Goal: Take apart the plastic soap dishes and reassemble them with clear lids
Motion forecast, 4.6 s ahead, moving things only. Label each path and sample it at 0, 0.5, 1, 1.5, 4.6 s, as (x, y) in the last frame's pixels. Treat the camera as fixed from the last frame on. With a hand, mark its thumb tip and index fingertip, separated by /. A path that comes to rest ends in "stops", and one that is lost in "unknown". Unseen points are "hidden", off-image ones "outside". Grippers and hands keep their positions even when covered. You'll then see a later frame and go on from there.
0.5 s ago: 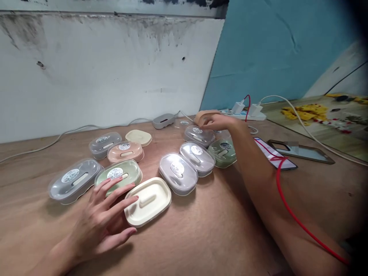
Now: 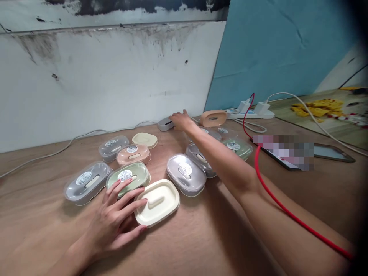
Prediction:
gray slotted soap dish insert: (167, 123) (153, 122) (148, 196) (147, 212) (153, 208)
left hand: (140, 218)/(148, 201) (139, 219)/(146, 199) (132, 218)/(132, 203) (137, 227)/(131, 205) (141, 223)/(139, 196)
right hand: (175, 126)/(171, 121) (161, 134)/(164, 130) (164, 216)/(163, 207) (157, 221)/(137, 197) unknown

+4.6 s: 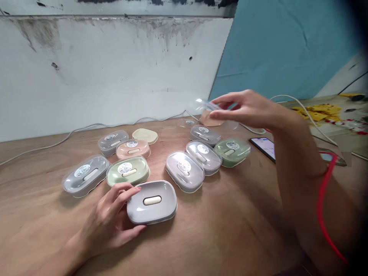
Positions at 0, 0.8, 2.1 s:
gray slotted soap dish insert: (152, 202) (145, 209) (145, 207)

